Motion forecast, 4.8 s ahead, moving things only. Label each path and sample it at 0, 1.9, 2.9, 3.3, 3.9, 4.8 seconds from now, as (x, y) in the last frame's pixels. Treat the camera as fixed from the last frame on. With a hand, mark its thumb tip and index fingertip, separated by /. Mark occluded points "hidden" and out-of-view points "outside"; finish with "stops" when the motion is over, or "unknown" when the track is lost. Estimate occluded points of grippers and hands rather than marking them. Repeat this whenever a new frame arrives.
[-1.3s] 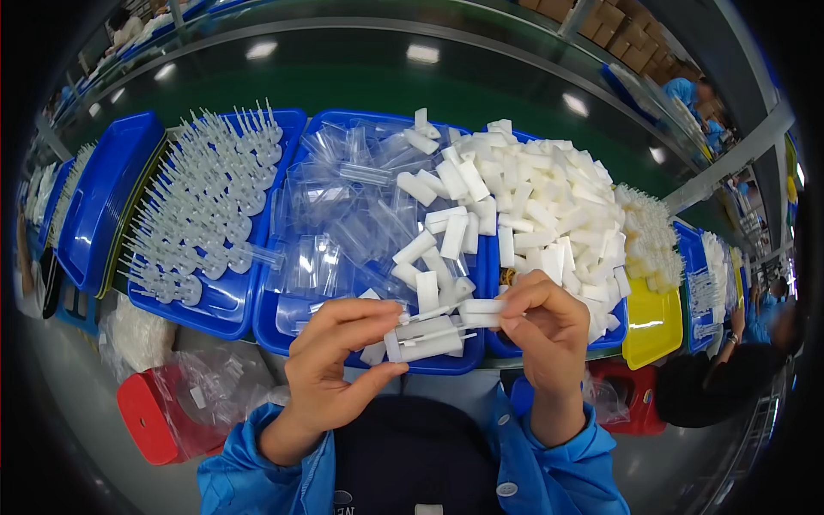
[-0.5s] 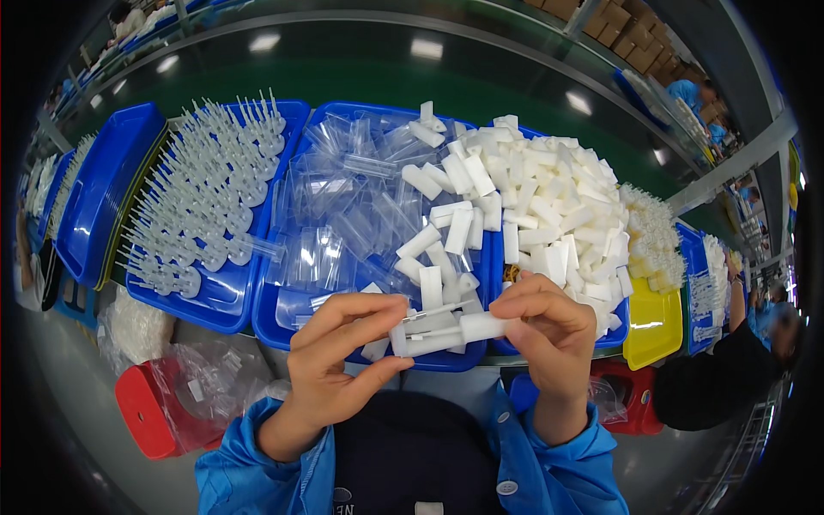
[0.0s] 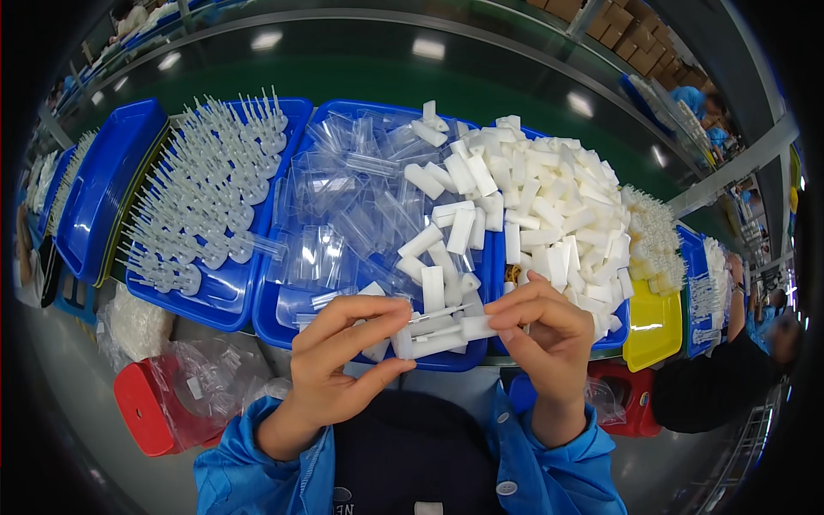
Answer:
white pronged plastic holder: (417, 335) (393, 312) (400, 323) (407, 329) (418, 333) (363, 305)
white foam wedge: (480, 327) (415, 325) (421, 334) (427, 343) hidden hidden
white foam wedge: hidden (464, 292) (487, 308) (484, 329) (450, 334) (376, 309)
left hand: (410, 363)/(404, 315) (385, 344)/(370, 286) (394, 350)/(380, 296) (400, 353)/(392, 298) (412, 360)/(412, 304) (353, 331)/(340, 280)
right hand: (504, 332)/(495, 323) (474, 313)/(483, 302) (506, 328)/(508, 306) (499, 342)/(495, 320) (471, 353)/(463, 328) (491, 289)/(476, 276)

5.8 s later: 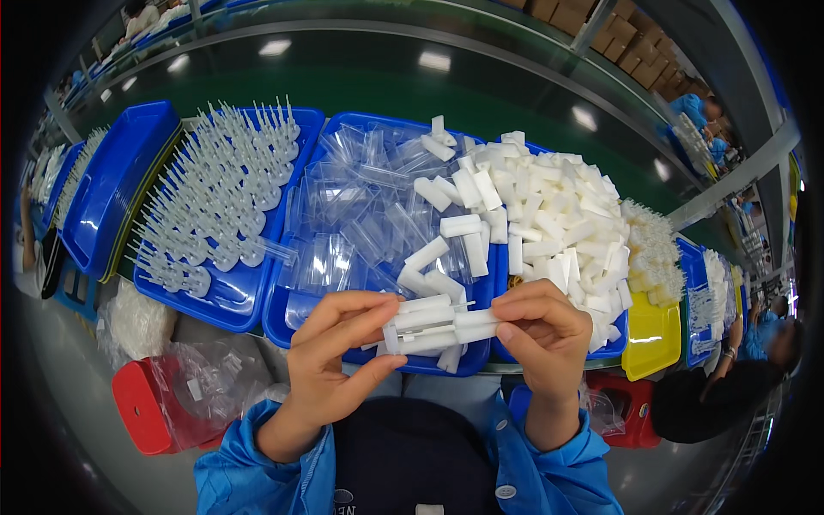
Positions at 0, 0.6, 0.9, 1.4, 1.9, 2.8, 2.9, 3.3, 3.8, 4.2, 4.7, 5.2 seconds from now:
white pronged plastic holder: (408, 330) (411, 328) (405, 326) (403, 328) (404, 330) (419, 338) (418, 338) (346, 313) (280, 297) (255, 311) (279, 298) (354, 311)
white foam wedge: (478, 326) (478, 320) (469, 325) (473, 326) (473, 327) (441, 336) (435, 335) hidden hidden hidden hidden hidden
left hand: (405, 357)/(397, 305) (403, 357)/(399, 304) (399, 353)/(390, 297) (397, 357)/(388, 301) (398, 358)/(389, 302) (411, 365)/(413, 309) (411, 363)/(410, 307) (344, 349)/(324, 284) (261, 336)/(252, 266) (232, 342)/(226, 289) (273, 331)/(254, 276) (359, 345)/(341, 294)
right hand: (500, 328)/(497, 309) (499, 324)/(497, 298) (492, 330)/(488, 314) (490, 335)/(485, 319) (491, 336)/(481, 323) (468, 353)/(454, 342) (462, 353)/(451, 335) (360, 402)/(330, 397) unknown

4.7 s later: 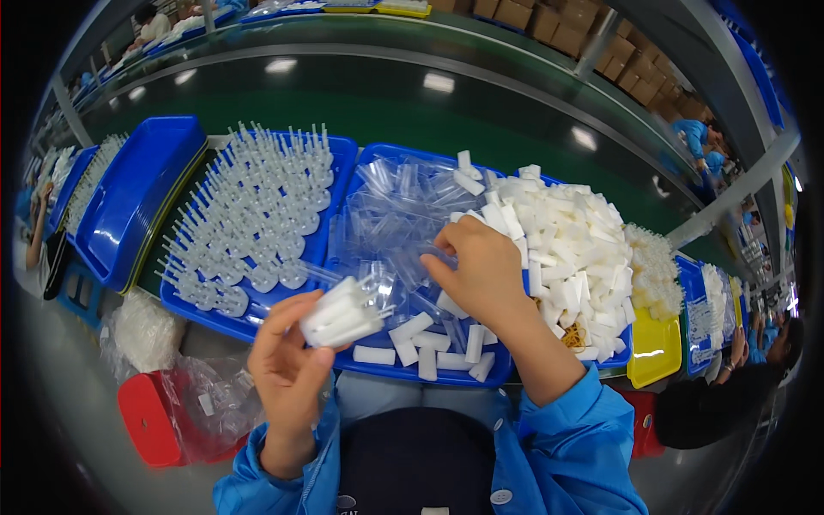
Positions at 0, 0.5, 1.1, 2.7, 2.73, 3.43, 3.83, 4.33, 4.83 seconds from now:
white pronged plastic holder: (333, 319) (406, 330) (443, 335) (437, 338) (437, 337) (437, 338) (438, 342) (453, 337) (442, 330)
clear plastic sleeve: hidden (513, 304) (516, 325) (512, 337) (511, 336) (509, 336) (499, 334) (496, 304) (455, 322)
left hand: (328, 349)/(308, 298) (409, 360)/(397, 315) (459, 360)/(459, 319) (450, 359)/(449, 323) (451, 359)/(450, 323) (452, 356)/(452, 324) (447, 367)/(454, 331) (449, 360)/(446, 318) (444, 351)/(420, 303)
right hand: (432, 262)/(443, 248) (539, 308)/(528, 272) (541, 337)/(530, 304) (531, 343)/(527, 317) (531, 343)/(527, 318) (525, 343)/(523, 319) (516, 340)/(518, 306) (440, 358)/(519, 282) (425, 359)/(477, 295)

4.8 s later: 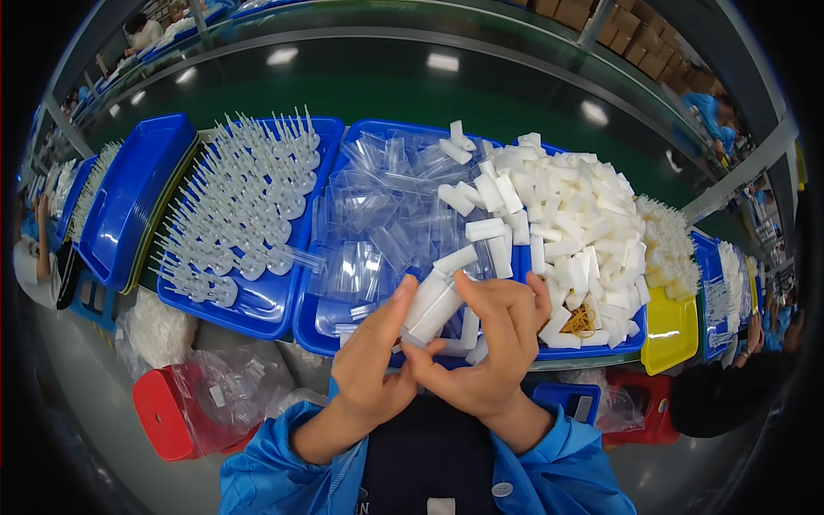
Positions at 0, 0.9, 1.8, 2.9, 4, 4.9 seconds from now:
white pronged plastic holder: (426, 315) (397, 319) (414, 324) (430, 322) (286, 287) (375, 324)
clear plastic sleeve: hidden (509, 296) (490, 311) (469, 283) hidden hidden
left hand: (433, 338)/(399, 286) (403, 352)/(387, 300) (421, 351)/(412, 305) (441, 346)/(414, 298) (302, 313)/(260, 265) (385, 355)/(364, 311)
right hand: (410, 347)/(462, 276) (501, 313)/(493, 268) (500, 317)/(503, 289) (412, 347)/(488, 253) (383, 341)/(368, 321) (527, 284)/(502, 264)

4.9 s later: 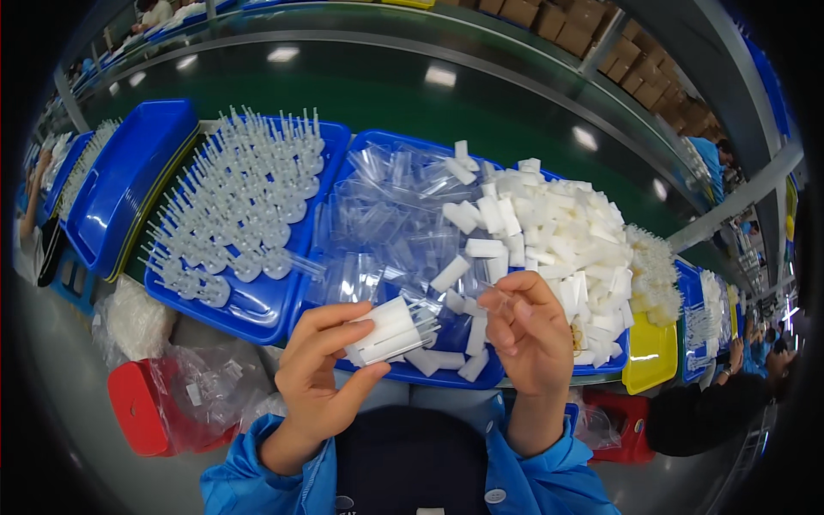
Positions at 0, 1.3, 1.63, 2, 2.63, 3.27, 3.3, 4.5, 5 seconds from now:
white pronged plastic holder: (377, 335) (405, 339) (404, 338) (410, 334) (424, 332) (424, 320) (423, 320) (394, 332) (416, 338)
clear plastic sleeve: (500, 305) (476, 332) (473, 333) (474, 326) (474, 303) (444, 317) (444, 317) hidden hidden
left hand: (384, 366)/(368, 322) (411, 365)/(406, 324) (411, 366)/(419, 334) (414, 360)/(421, 334) (430, 356)/(418, 314) (400, 342)/(400, 288) (401, 343)/(401, 289) (394, 366)/(380, 305) (417, 372)/(410, 319)
right hand: (526, 304)/(504, 284) (490, 346)/(505, 320) (485, 343)/(502, 318) (487, 327)/(493, 307) (441, 342)/(497, 286) (417, 355)/(479, 286) (416, 354)/(479, 285) (468, 331)/(461, 312) (513, 328)/(506, 298)

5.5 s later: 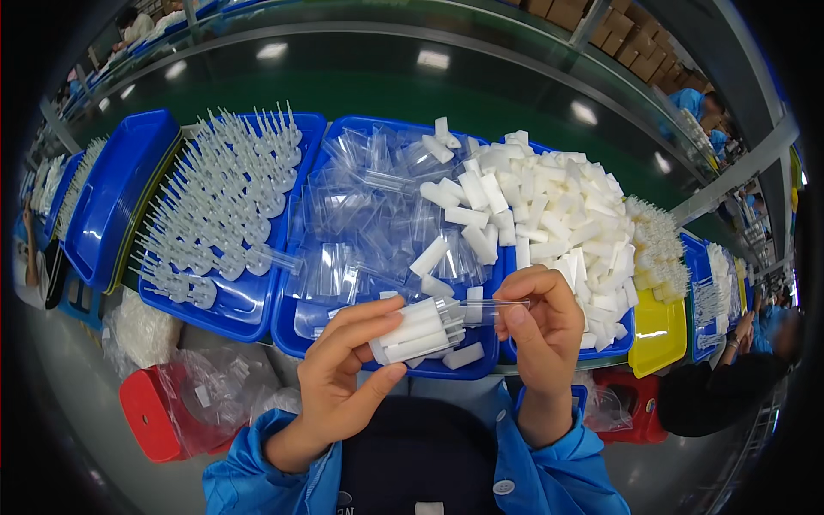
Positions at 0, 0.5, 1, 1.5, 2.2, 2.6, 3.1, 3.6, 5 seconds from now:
white pronged plastic holder: (404, 335) (408, 334) (410, 335) (413, 337) (418, 342) (429, 333) (410, 324) (286, 286) (396, 336)
clear plastic sleeve: (494, 310) (485, 323) (487, 324) (489, 328) (474, 330) (484, 305) (421, 318) hidden hidden
left hand: (404, 367)/(399, 316) (406, 366)/(401, 316) (407, 368)/(404, 319) (413, 367)/(408, 317) (417, 377)/(437, 340) (428, 362)/(419, 310) (406, 345)/(388, 303) (284, 314)/(265, 265) (402, 373)/(394, 326)
right hand: (511, 310)/(508, 296) (495, 323)/(494, 308) (497, 329)/(500, 314) (498, 331)/(499, 315) (491, 326)/(490, 312) (442, 341)/(514, 277) (398, 349)/(438, 288) (395, 291)/(395, 267) (492, 309)/(493, 297)

